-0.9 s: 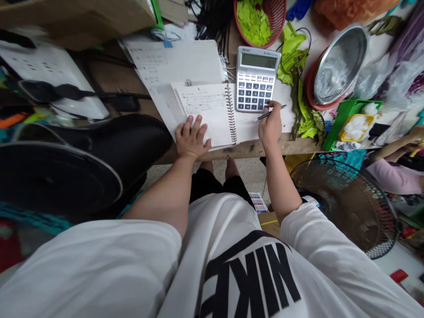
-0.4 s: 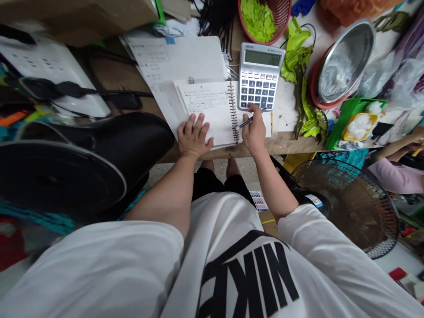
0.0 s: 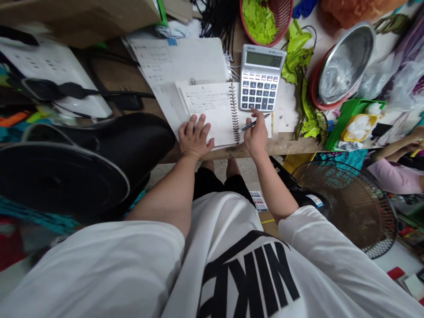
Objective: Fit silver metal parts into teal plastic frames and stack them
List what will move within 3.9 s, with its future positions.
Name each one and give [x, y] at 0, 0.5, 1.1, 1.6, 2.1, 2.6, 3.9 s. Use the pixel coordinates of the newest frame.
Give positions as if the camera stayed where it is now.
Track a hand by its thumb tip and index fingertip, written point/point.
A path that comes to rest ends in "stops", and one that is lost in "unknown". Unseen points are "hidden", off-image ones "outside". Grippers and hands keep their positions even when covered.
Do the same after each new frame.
black pen: [255, 123] [254, 123] [248, 98] [257, 118] [249, 135] [230, 129] [227, 119]
right hand: [248, 119]/[248, 111] [246, 118]/[247, 107] [243, 93]/[242, 90] [250, 112]/[250, 108] [243, 121]/[242, 126] [209, 115]/[214, 119] [207, 108]/[210, 114]

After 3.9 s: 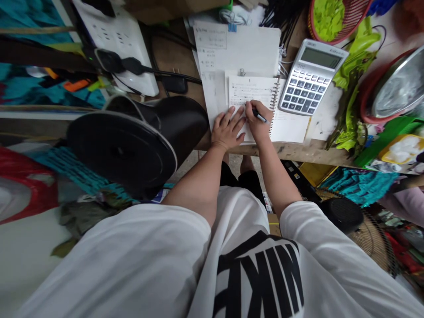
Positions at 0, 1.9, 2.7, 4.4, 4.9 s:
black pen: [259, 116] hidden [264, 117] [280, 134] [277, 137]

